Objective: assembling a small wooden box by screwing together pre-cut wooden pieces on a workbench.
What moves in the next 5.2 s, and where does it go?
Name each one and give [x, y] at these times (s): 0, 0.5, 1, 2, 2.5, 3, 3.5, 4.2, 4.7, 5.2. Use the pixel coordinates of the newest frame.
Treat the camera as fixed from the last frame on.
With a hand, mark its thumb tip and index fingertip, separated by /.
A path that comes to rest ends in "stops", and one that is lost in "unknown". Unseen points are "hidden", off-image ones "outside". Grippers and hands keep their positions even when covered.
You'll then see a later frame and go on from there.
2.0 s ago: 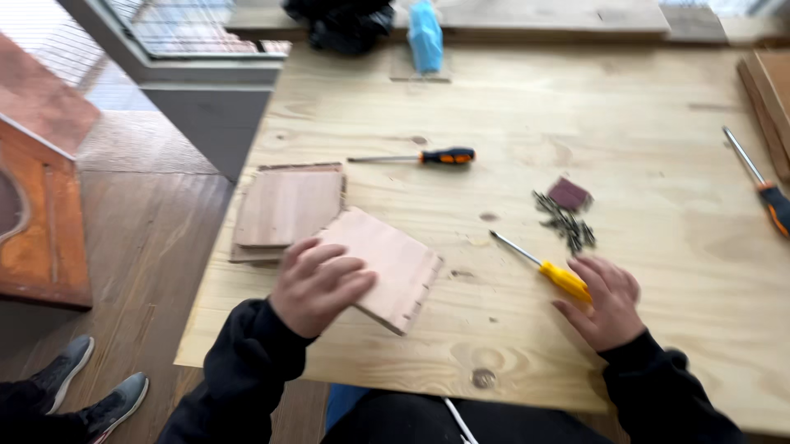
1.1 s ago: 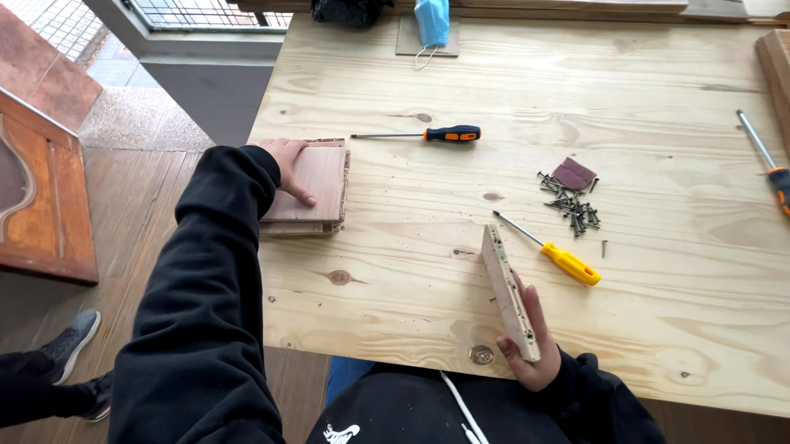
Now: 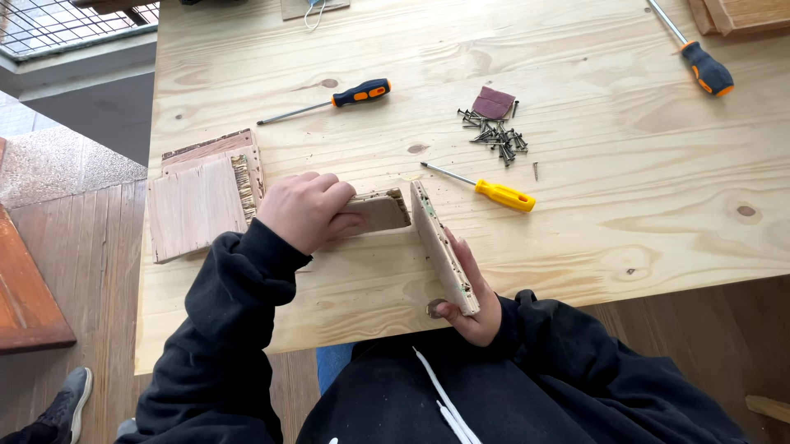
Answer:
plywood panel with chipped edge: [355, 215] [345, 218] [335, 224] [344, 224] [327, 225] [320, 227] [322, 227] [348, 201] [352, 187] [371, 178]
small metal screw: [536, 170] [536, 170] [536, 170] [536, 170] [536, 170] [536, 170] [536, 170] [534, 177] [533, 181] [453, 164]
left hand: [362, 218]/[344, 199] [368, 221]/[347, 200] [372, 230]/[348, 203] [376, 224]/[357, 199] [391, 212]/[394, 180] [388, 205]/[412, 171] [390, 203]/[415, 176] [393, 204]/[418, 177] [389, 197]/[414, 176] [396, 195]/[419, 176]
right hand: [437, 305]/[463, 239] [444, 306]/[474, 242] [450, 303]/[483, 240] [428, 312]/[451, 242] [423, 310]/[451, 240] [421, 310]/[449, 240] [423, 315]/[453, 237] [526, 163]/[533, 150] [538, 178]/[542, 172] [458, 165]/[454, 159]

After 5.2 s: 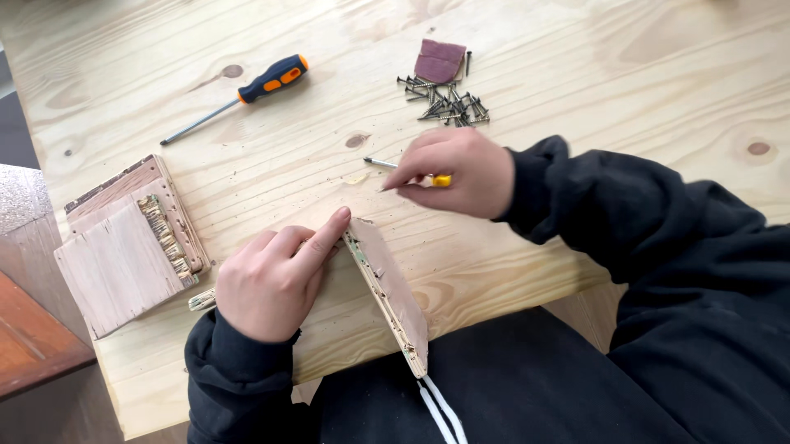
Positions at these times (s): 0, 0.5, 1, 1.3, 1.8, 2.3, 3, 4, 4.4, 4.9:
yellow screwdriver: [438, 180] [438, 180] [438, 180] [438, 180] [438, 180] [438, 180] [432, 181] [465, 166] [452, 170] [463, 165]
small metal screw: [388, 189] [354, 219] [354, 220] [355, 218] [356, 217] [357, 216] [357, 216] [357, 216] [355, 220] [360, 214]
left hand: [326, 242]/[347, 215] [323, 235]/[344, 211] [318, 235]/[336, 208] [313, 234]/[323, 199] [298, 248]/[326, 211] [291, 246]/[337, 217] [311, 236]/[334, 209] [303, 236]/[339, 209] [293, 241]/[339, 210] [293, 243]/[341, 207]
right hand: [396, 185]/[388, 183] [359, 220]/[352, 217] [360, 206]/[346, 191] [365, 206]/[344, 191] [363, 208]/[347, 189] [421, 143]/[410, 117] [466, 213]/[472, 173] [508, 121]/[505, 137] [491, 127]/[490, 138] [503, 117]/[502, 132]

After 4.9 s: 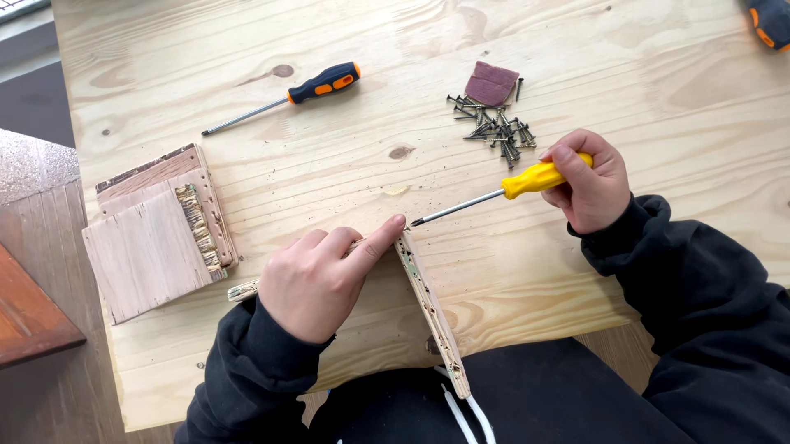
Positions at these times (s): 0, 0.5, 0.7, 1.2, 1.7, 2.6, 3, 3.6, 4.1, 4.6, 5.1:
plywood panel with green-marked edge: [432, 312] [432, 315] [434, 315] [431, 316] [434, 316] [446, 296] [450, 291] [448, 294] [449, 291] [437, 304] [419, 314]
plywood panel with chipped edge: [312, 268] [311, 268] [313, 268] [308, 272] [309, 270] [335, 255] [348, 247] [349, 248] [349, 247] [322, 259] [309, 273]
small metal screw: hidden hidden hidden hidden hidden [458, 203] [442, 208] [444, 206] [437, 208] [419, 217] hidden
left hand: [342, 248]/[398, 218] [339, 250]/[399, 219] [344, 250]/[401, 221] [344, 251]/[402, 227] [343, 249]/[403, 222] [381, 233]/[407, 218] [383, 232]/[407, 219] [384, 234]/[406, 224] [384, 231]/[406, 221] [350, 238]/[405, 214] [355, 245]/[374, 212]
right hand: [558, 145]/[554, 160] [562, 165]/[548, 139] [556, 155]/[540, 136] [568, 195]/[569, 172] [502, 170]/[526, 163] [453, 205]/[443, 203] [440, 219]/[430, 219] [442, 219]/[428, 216] [437, 218]/[418, 219] [422, 230]/[410, 221] [426, 228]/[404, 231]

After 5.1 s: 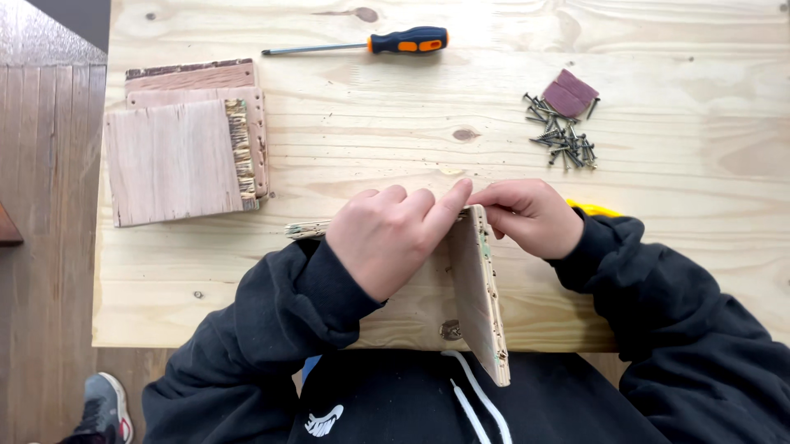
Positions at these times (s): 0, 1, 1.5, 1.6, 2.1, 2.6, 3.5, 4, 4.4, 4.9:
plywood panel with green-marked edge: [479, 294] [489, 295] [489, 296] [492, 297] [500, 294] [500, 291] [505, 286] [512, 270] stops
plywood panel with chipped edge: [373, 224] [379, 219] [379, 219] [381, 221] [393, 218] [387, 216] [406, 213] [427, 201] stops
left hand: [427, 209]/[461, 180] [432, 210]/[488, 193] [438, 212]/[488, 196] [437, 214]/[486, 197] [450, 211]/[494, 199] [421, 205]/[489, 188] [423, 197]/[500, 194] [457, 198]/[488, 196] [442, 195]/[488, 197] [446, 195]/[489, 197]
right hand: [482, 214]/[460, 210] [479, 197]/[474, 207] [479, 201]/[477, 198] [483, 195]/[477, 206] [486, 201]/[484, 200] [477, 213]/[480, 209] [595, 238]/[613, 215] [608, 220]/[608, 196] [599, 218]/[596, 198] [618, 208]/[605, 188]

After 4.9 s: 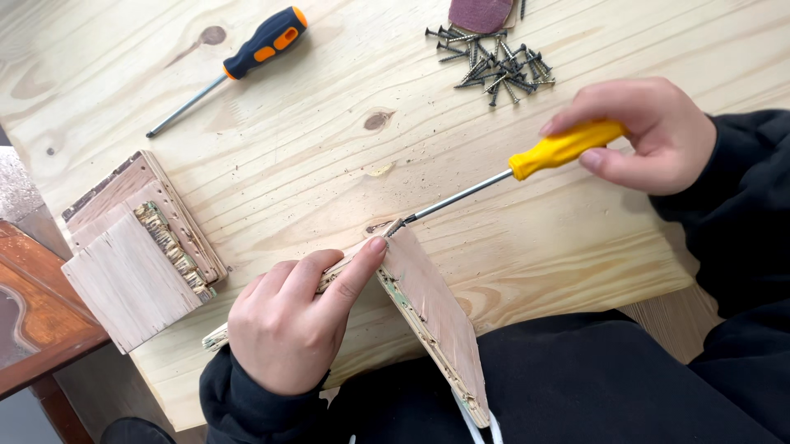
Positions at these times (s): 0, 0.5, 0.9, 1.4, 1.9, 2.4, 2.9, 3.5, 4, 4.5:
yellow screwdriver: [520, 166] [502, 142] [504, 148] [501, 147] [504, 153] [502, 150] [503, 153] stops
left hand: [328, 263]/[377, 242] [321, 264]/[376, 245] [324, 265]/[378, 246] [323, 267]/[379, 246] [323, 270]/[380, 248] [322, 267]/[377, 246] [315, 272]/[379, 245] [311, 273]/[378, 246] [317, 267]/[377, 242] [305, 270]/[375, 242]
right hand: [577, 150]/[552, 129] [567, 99]/[548, 63] [554, 81]/[558, 109] [562, 100]/[539, 68] [558, 79]/[566, 118] [563, 107]/[540, 84] [564, 77]/[569, 116] [570, 86]/[561, 113] [568, 108]/[559, 86] [574, 118]/[555, 98]

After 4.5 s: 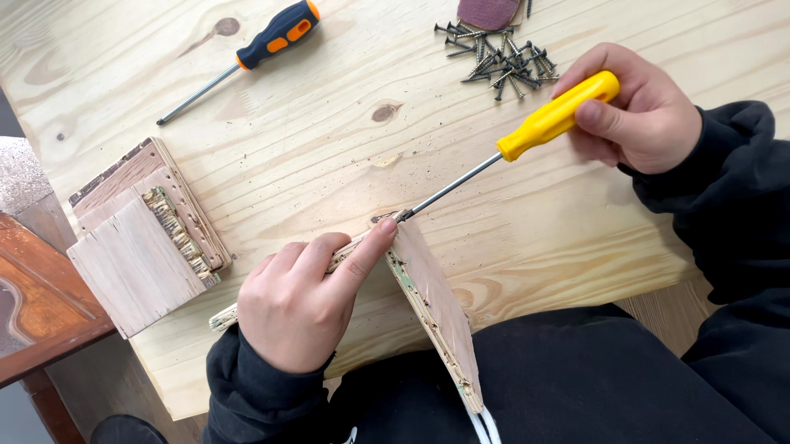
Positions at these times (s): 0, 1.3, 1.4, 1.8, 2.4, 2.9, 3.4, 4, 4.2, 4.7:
plywood panel with green-marked edge: [434, 312] [435, 313] [436, 312] [435, 308] [432, 306] [427, 318] [420, 323] [411, 330] stops
plywood panel with chipped edge: [299, 276] [296, 275] [297, 275] [295, 273] [291, 273] [281, 280] [280, 285] [285, 291] [284, 292] [288, 286]
left hand: [317, 250]/[387, 223] [317, 248]/[388, 223] [330, 244]/[391, 225] [318, 245]/[387, 221] [326, 241]/[378, 216] [339, 237]/[355, 215] [328, 248]/[340, 220] [338, 256]/[349, 229] [334, 256]/[350, 231] [324, 251]/[335, 233]
right hand: [581, 109]/[564, 90] [567, 100]/[559, 101] [549, 95]/[565, 130] [555, 95]/[563, 121] [573, 111]/[554, 100] [549, 149]/[546, 96] [451, 224]/[445, 198] [429, 309]/[384, 224] [431, 309]/[386, 224] [423, 288]/[384, 233]

